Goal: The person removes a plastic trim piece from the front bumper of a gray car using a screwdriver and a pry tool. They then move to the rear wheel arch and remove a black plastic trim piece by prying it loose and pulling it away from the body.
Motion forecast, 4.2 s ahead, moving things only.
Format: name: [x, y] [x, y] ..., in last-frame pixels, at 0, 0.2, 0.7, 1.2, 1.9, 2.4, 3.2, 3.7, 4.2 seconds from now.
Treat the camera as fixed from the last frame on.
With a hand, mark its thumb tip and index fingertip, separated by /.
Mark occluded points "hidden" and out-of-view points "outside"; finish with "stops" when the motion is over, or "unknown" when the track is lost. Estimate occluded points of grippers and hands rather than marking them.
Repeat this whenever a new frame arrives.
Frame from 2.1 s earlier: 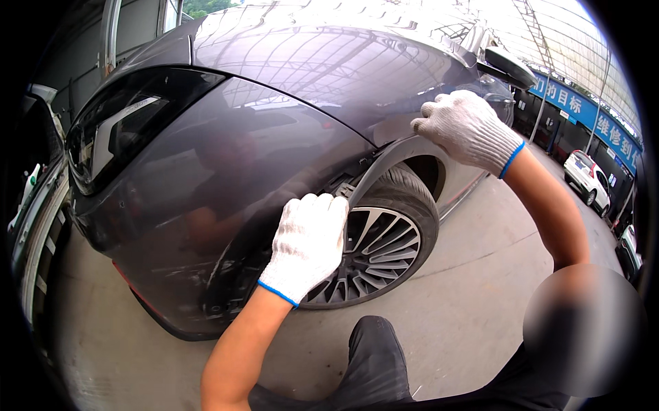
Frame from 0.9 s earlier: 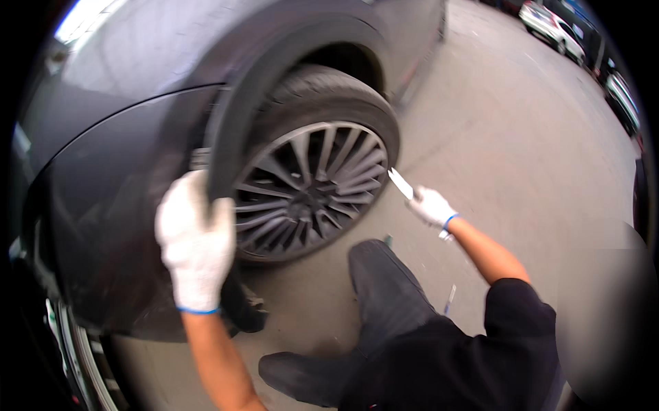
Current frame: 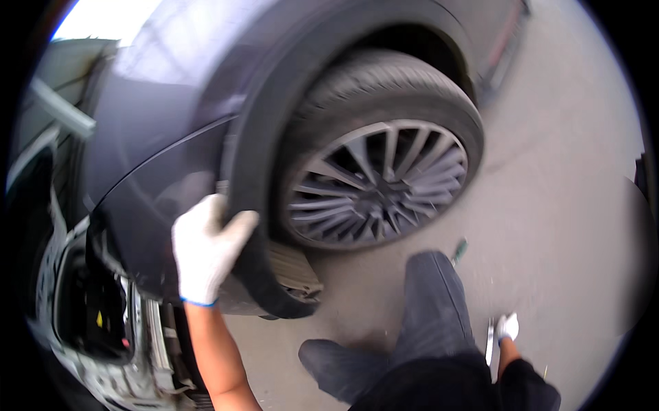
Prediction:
black plastic wheel arch trim: [257, 128] [252, 139] [255, 144] [255, 146] [256, 154] [258, 151] [252, 165] [249, 170] [249, 171]
small blue-handled screwdriver: [481, 243] [470, 215] [92, 278] [89, 282] [89, 286] [90, 292] [131, 256] [179, 212] [184, 207]
left hand: [246, 215]/[227, 218] [253, 218]/[229, 221] [263, 214]/[242, 216] [262, 214]/[244, 214] [262, 213]/[241, 214] [262, 213]/[242, 212] [256, 214]/[234, 220] [253, 212]/[234, 211] [254, 215]/[235, 212]
right hand: [505, 304]/[508, 300] [477, 232]/[476, 220] [245, 151]/[254, 140] [244, 153]/[257, 143] [234, 148]/[258, 141] [237, 144]/[262, 138] [243, 150]/[252, 137] [253, 170]/[241, 151] [275, 174]/[259, 157]

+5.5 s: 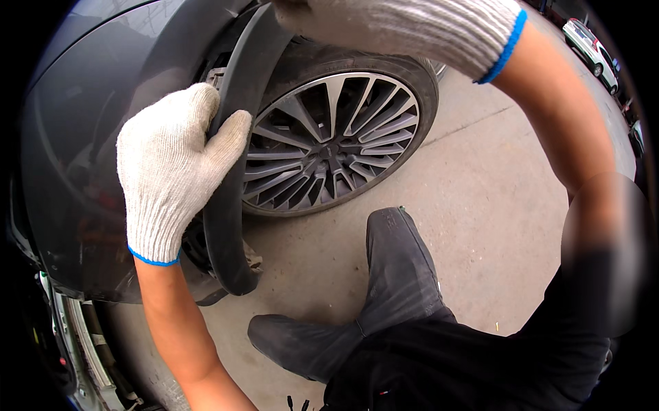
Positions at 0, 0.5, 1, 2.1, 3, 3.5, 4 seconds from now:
black plastic wheel arch trim: [250, 62] [250, 65] [256, 73] [246, 73] [251, 70] [251, 71] [263, 65]
right hand: [259, 24]/[265, 10] [262, 43]/[225, 14] [259, 33]/[264, 17] [273, 34]/[277, 17] [271, 34]/[272, 19] [278, 33]/[283, 27] [266, 28]/[273, 22]

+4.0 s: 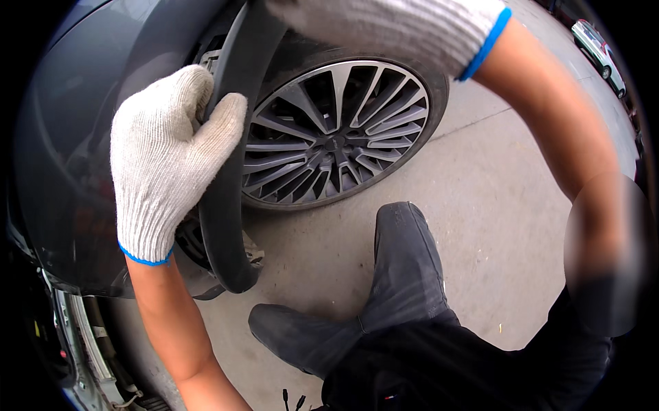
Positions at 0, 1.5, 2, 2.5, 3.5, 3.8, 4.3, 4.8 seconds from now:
black plastic wheel arch trim: [245, 53] [237, 44] [241, 38] [257, 31] outside [205, 33] [263, 2] outside
flat forked metal pry tool: hidden hidden [445, 293] [445, 293] [445, 293] [435, 300] [452, 205] outside
small blue-handled screwdriver: hidden [435, 93] [427, 209] [449, 233] [480, 271] [481, 288] [481, 288] hidden
left hand: [225, 104]/[185, 126] [221, 112]/[182, 129] [213, 145]/[181, 139] [243, 142]/[206, 130] [139, 138]/[107, 97] [151, 136]/[128, 90] [219, 121]/[212, 49] [254, 112]/[253, 46]
right hand: [245, 14]/[254, 7] [442, 118]/[438, 111] [432, 220]/[429, 216] [441, 257]/[444, 262] [462, 283]/[466, 287] [436, 302]/[441, 300] [459, 216]/[459, 213] unknown

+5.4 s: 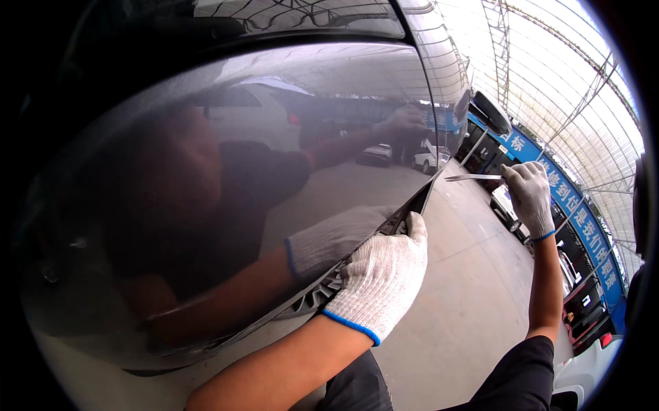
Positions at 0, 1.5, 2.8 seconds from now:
black plastic wheel arch trim: [430, 189] [424, 192] [377, 200]
flat forked metal pry tool: [486, 178] hidden [333, 224]
left hand: [394, 269]/[403, 218] [378, 262]/[377, 199] [361, 270]/[354, 212]
right hand: [506, 181]/[503, 169] [396, 241]/[389, 237] [343, 243]/[330, 248]

